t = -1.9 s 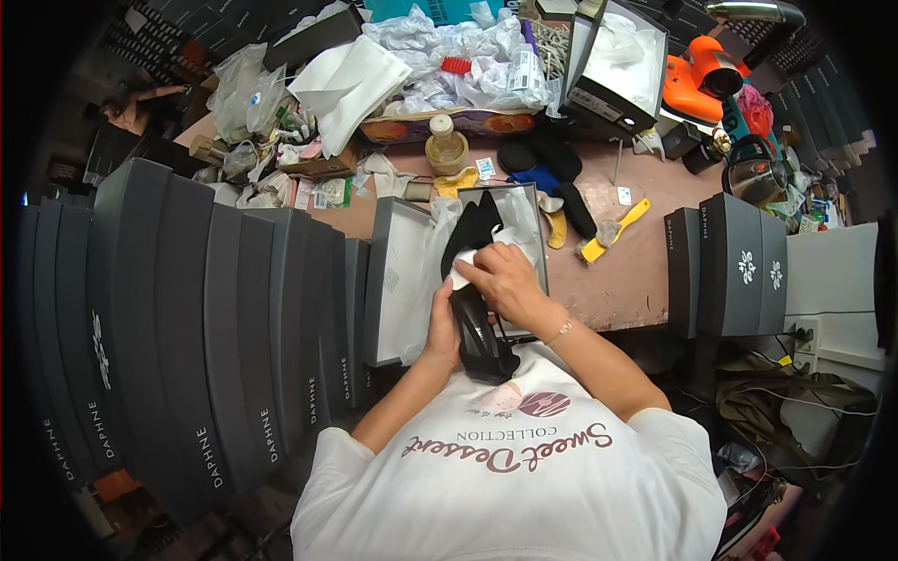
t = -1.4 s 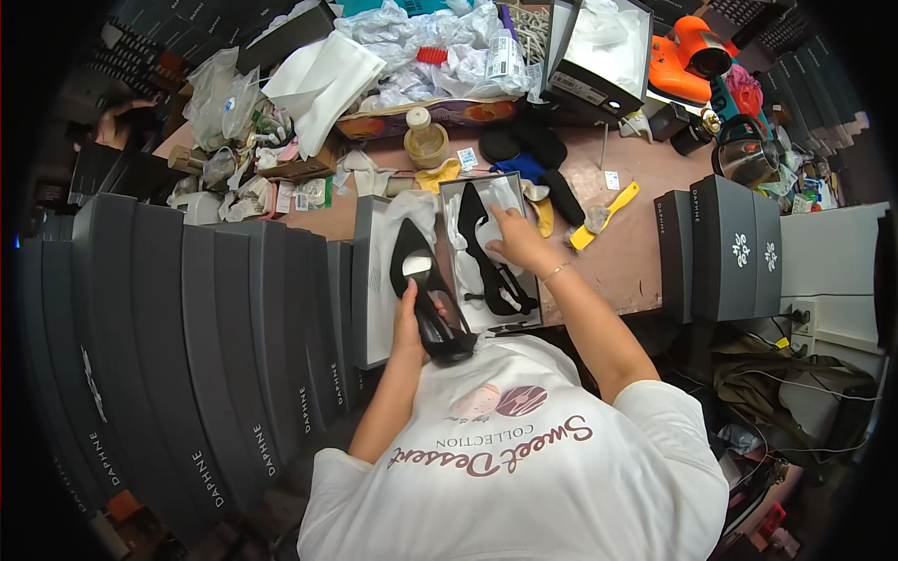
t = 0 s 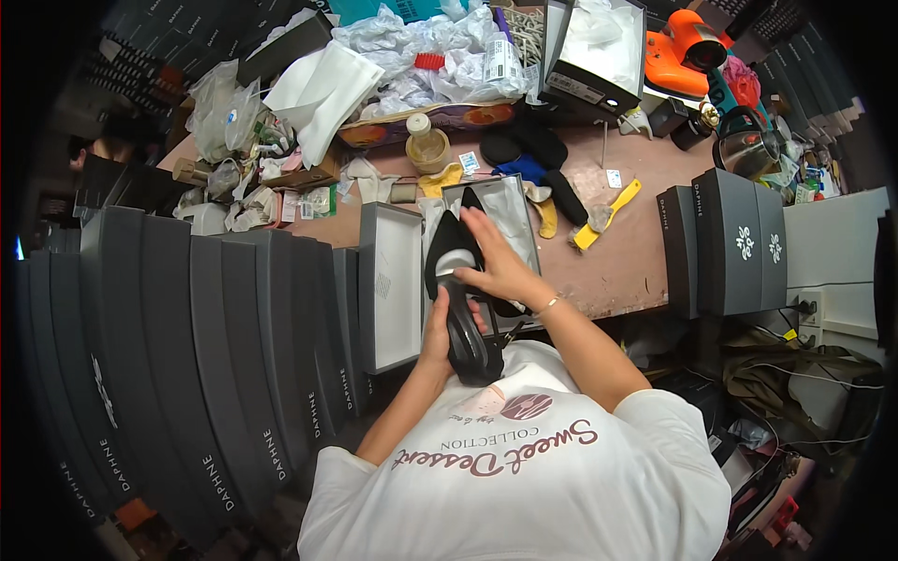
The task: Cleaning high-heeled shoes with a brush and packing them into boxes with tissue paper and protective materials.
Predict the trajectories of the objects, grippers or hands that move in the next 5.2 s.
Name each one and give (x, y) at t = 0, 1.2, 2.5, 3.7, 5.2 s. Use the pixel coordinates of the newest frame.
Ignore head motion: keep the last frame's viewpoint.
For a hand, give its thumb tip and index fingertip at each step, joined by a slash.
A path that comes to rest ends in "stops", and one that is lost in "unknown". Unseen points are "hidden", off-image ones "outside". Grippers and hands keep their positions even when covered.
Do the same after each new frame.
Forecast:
black pointed high-heeled shoe: (460, 297) (412, 269) (424, 282) (439, 306) (437, 285)
white protective liner sheet: (508, 224) (493, 273) stops
left hand: (435, 286)/(469, 307) (482, 310)/(478, 261) (422, 302)/(397, 280) (437, 317)/(422, 304) (429, 290)/(434, 274)
right hand: (464, 269)/(471, 212) (503, 304)/(493, 293) (494, 248)/(481, 230) (483, 81)/(476, 60) (491, 182)/(483, 165)

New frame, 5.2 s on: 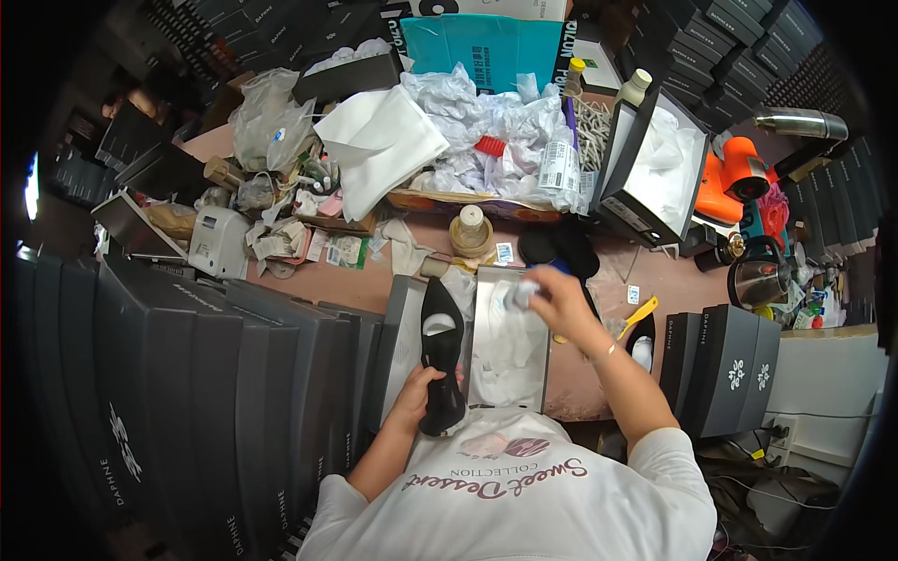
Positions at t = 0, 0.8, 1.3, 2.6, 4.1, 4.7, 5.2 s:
black pointed high-heeled shoe: (442, 353) (441, 365) (444, 374) stops
large white tissue paper sheet: hidden hidden hidden hidden (410, 136) (451, 237) (495, 396)
small crumpled white tissue wad: hidden hidden hidden hidden hidden (510, 272) (537, 246)
translucent white wrapping sheet: (530, 147) (545, 155) (489, 332) hidden hidden hidden hidden
left hand: (442, 374)/(449, 357) (435, 373)/(424, 357) (455, 297)/(463, 287) (427, 176)/(421, 147) (375, 170)/(371, 161) (473, 254)/(452, 213) (522, 415)/(517, 357)
right hand: (528, 297)/(525, 279) (559, 154)/(556, 163) (522, 343)/(528, 342) (492, 212)/(501, 198) (446, 171)/(436, 147) (487, 223)/(479, 204) (536, 397)/(529, 376)

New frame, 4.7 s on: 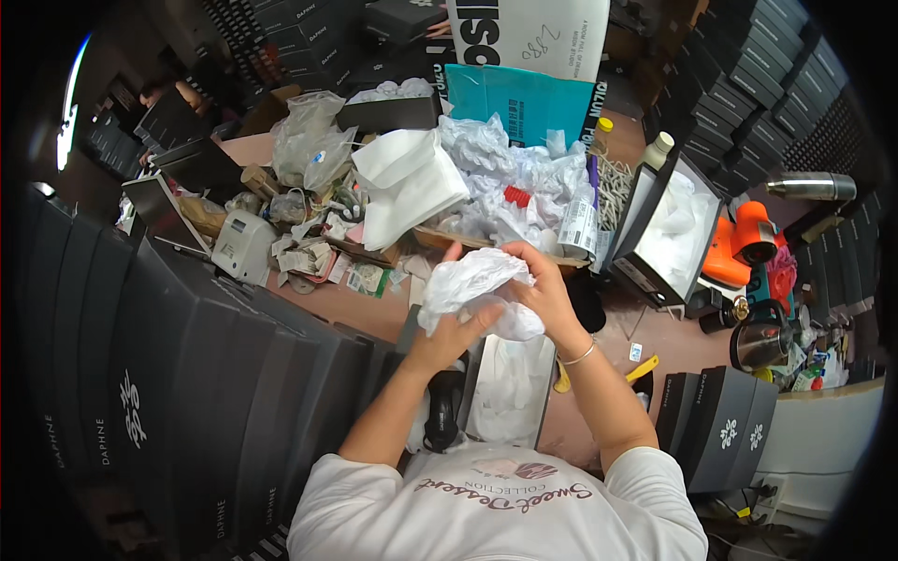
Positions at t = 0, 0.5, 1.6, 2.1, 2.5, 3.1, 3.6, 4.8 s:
large white tissue paper sheet: (470, 283) (491, 434) (451, 403) (468, 407) (471, 356) (540, 403) (534, 418) (494, 419)
small crumpled white tissue wad: (519, 321) (548, 300) (545, 304) (535, 211) hidden hidden hidden hidden
left hand: (488, 301)/(473, 262) (514, 454)/(517, 400) (447, 395)/(450, 385) (474, 394)/(473, 378) (464, 349)/(460, 343) (511, 377)/(520, 356) (521, 413)/(529, 384) (498, 403)/(506, 384)
right hand: (504, 274)/(499, 255) (529, 439)/(525, 419) (534, 335)/(534, 303) (522, 239)/(523, 235) (530, 292)/(524, 265) (595, 381)/(589, 373) (549, 405)/(544, 396) (517, 436)/(515, 408)

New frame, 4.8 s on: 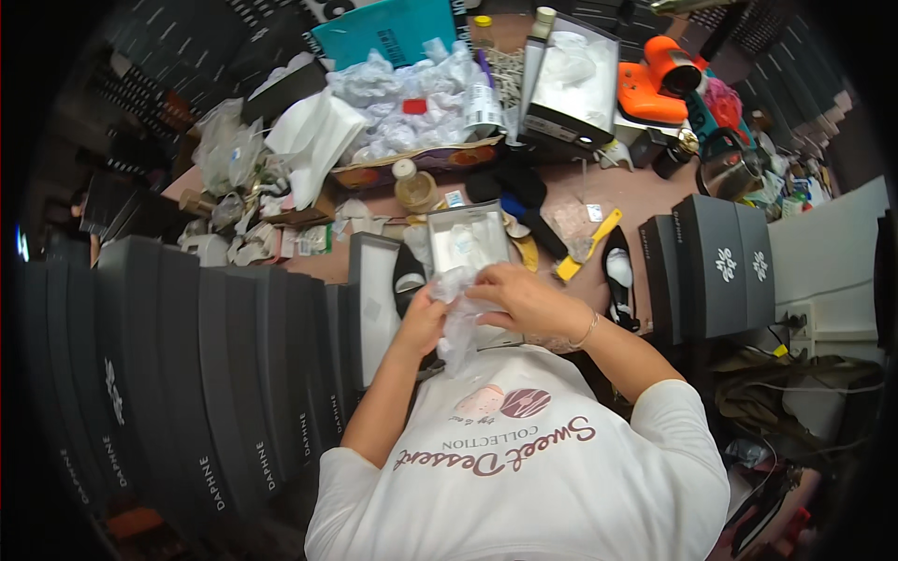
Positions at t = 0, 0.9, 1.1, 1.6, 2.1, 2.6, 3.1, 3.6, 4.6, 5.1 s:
black pointed high-heeled shoe: (408, 290) (408, 290) (408, 290) (408, 290) (408, 290) (422, 302) (433, 296) (451, 308) (408, 304) (401, 304)
black pointed high-heeled shoe: (619, 278) (619, 278) (619, 278) (619, 278) (619, 278) (619, 278) (619, 278) (619, 278) (619, 278) (566, 290)
large white tissue paper sheet: (457, 311) (471, 328) (467, 307) (527, 338) (512, 347) (463, 318) (421, 273) (442, 284) hidden hidden
left hand: (457, 295)/(461, 275) (444, 310)/(452, 296) (464, 325)/(470, 301) (512, 342)/(516, 331) (520, 351)/(516, 339) (425, 318)/(410, 310) (441, 316)/(434, 300) (462, 328)/(447, 302) (417, 332)/(400, 308) (510, 268)/(525, 268)
right hand: (485, 319)/(469, 289) (471, 332)/(457, 306) (491, 308)/(478, 285) (518, 322)/(510, 319) (514, 372)/(514, 324) (466, 323)/(464, 307) (425, 283)/(422, 269) (446, 290)/(440, 265) (500, 308)/(519, 247) (555, 361)/(563, 342)

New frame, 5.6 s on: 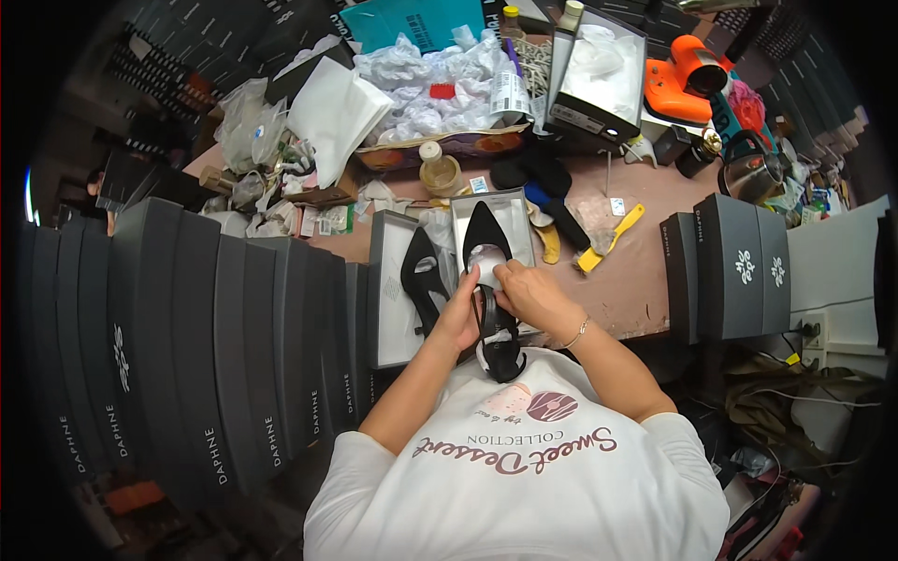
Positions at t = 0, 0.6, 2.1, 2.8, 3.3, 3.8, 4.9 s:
black pointed high-heeled shoe: (491, 292) (473, 296) (451, 297) (470, 290) (444, 300) (473, 287) (518, 294)
left hand: (470, 265)/(494, 268) (448, 280)/(467, 277) (418, 289)/(467, 289) (449, 275)/(478, 279) (422, 295)/(462, 299) (447, 273)/(485, 275) (523, 302)/(537, 312)
right hand: (498, 292)/(501, 279) (456, 259)/(461, 257) (485, 229)/(488, 218) (469, 257)/(455, 243) (470, 252)/(473, 231) (473, 288)/(472, 271) (508, 276)/(521, 210)

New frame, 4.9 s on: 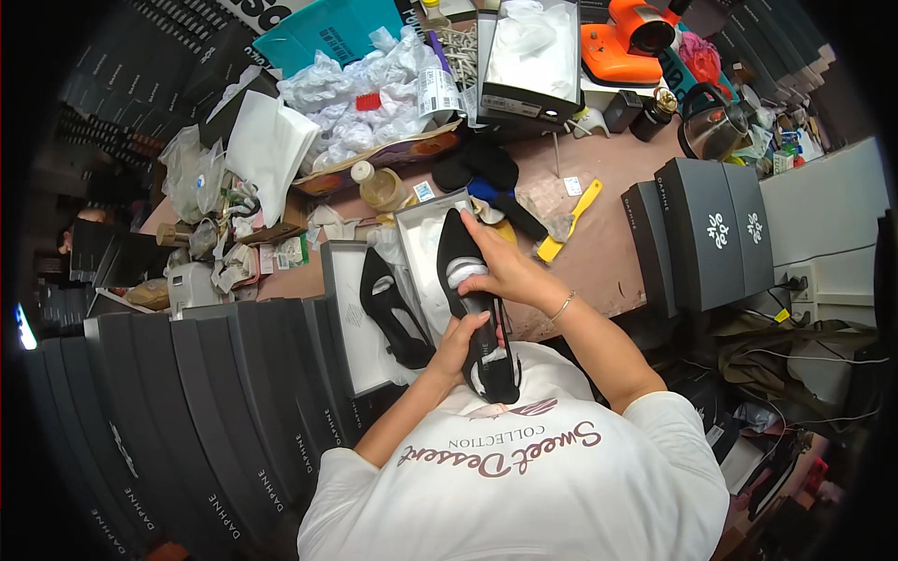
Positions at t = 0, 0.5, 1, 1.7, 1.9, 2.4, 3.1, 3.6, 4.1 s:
black pointed high-heeled shoe: (476, 304) (500, 287) (473, 278) (427, 259) (417, 275) (435, 302) (449, 277) (423, 283) (440, 272)
yellow shoe brush: (568, 220) (568, 220) (560, 237) (460, 331) (538, 248) (522, 187) (478, 201) (552, 153) (459, 309)
left hand: (482, 311)/(500, 317) (516, 297)/(526, 301) (470, 273)/(494, 270) (422, 259)/(448, 270) (421, 269)/(441, 274) (439, 318)/(436, 309) (390, 315)/(378, 279) (377, 286)/(412, 271) (396, 307)/(413, 283)
right hand: (463, 288)/(464, 216) (486, 253)/(483, 208) (578, 240)/(564, 209) (517, 309)/(488, 283) (565, 267)/(541, 247) (549, 210)/(527, 183) (471, 208)/(475, 225) (546, 173)/(537, 156) (505, 263)/(472, 250)

